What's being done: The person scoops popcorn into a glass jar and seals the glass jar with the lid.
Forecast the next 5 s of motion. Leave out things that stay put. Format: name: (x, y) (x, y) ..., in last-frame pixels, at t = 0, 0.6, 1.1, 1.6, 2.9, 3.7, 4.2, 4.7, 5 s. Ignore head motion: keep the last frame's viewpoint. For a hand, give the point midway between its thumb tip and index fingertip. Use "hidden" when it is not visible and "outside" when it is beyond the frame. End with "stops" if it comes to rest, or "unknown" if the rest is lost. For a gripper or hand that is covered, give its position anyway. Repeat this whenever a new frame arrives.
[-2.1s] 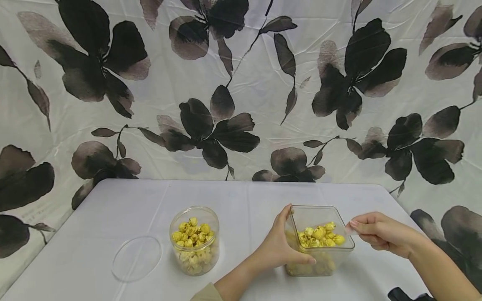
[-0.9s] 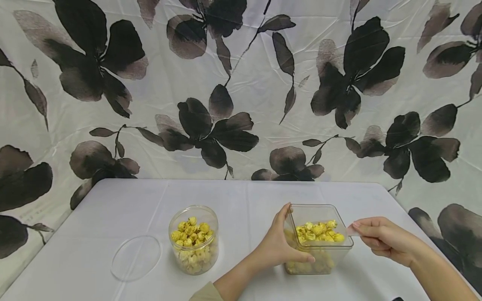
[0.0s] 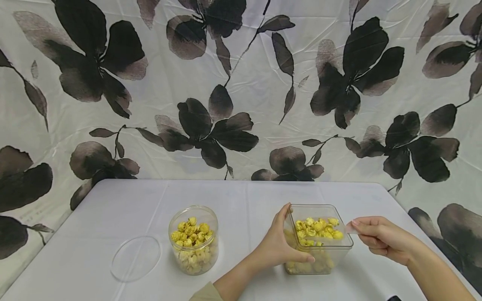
translucent plastic scoop: (324, 232) (323, 232) (325, 230) (325, 228) (327, 220) (325, 216) (318, 210) (311, 206) (303, 198)
right hand: (341, 226) (341, 226) (343, 224) (344, 224) (346, 217) (345, 213) (338, 208) (331, 204) (323, 196)

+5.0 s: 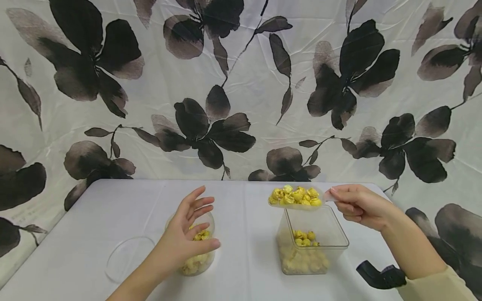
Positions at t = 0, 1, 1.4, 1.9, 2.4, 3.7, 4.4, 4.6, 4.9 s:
translucent plastic scoop: (300, 198) (248, 200) (226, 205) (213, 208) (208, 208) (280, 186) (318, 208) (322, 208) (317, 222)
left hand: (206, 211) (163, 222) (171, 228) (177, 229) stops
right hand: (319, 196) (268, 193) (244, 195) (222, 194) (216, 197) (298, 181) (333, 199) (337, 199) (330, 208)

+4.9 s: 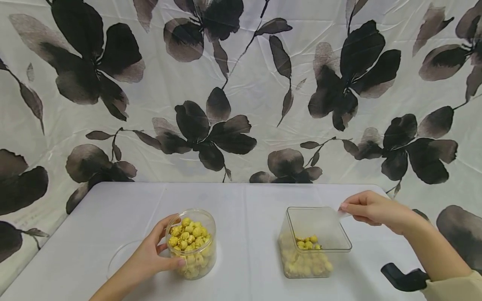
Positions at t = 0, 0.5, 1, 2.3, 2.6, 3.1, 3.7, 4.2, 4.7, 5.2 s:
translucent plastic scoop: (319, 225) (309, 237) stops
left hand: (178, 233) (178, 232) (178, 232) (178, 233) (178, 233) (178, 233) (178, 233) (177, 234) (158, 229) (123, 237)
right hand: (332, 210) (320, 225) (321, 221) (268, 189) (242, 200) (213, 219) (195, 233) stops

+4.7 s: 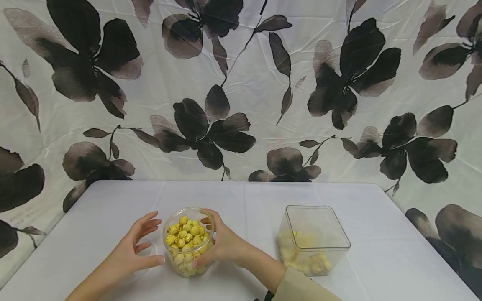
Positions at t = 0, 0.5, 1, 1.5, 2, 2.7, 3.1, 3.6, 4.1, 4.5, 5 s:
clear round jar lid: (136, 258) (136, 258) (136, 258) (134, 260) (139, 252) (142, 233) (140, 232) (164, 219) (184, 220) (186, 227) (186, 230)
left hand: (156, 228) (121, 236) (118, 252) (120, 253) (127, 250) (124, 230) (123, 226) (146, 215) (186, 213) (200, 225) (202, 228)

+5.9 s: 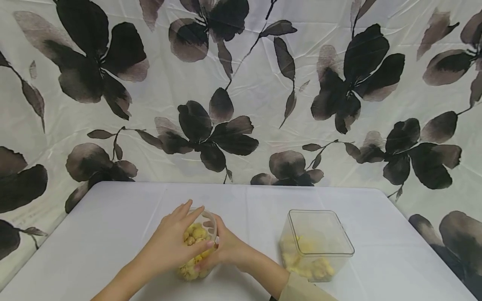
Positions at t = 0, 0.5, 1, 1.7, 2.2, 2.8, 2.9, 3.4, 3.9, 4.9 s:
left hand: (203, 224) (204, 228) (202, 220) (203, 232) (206, 224) (203, 228) (204, 223) (206, 226) (204, 227) (203, 236)

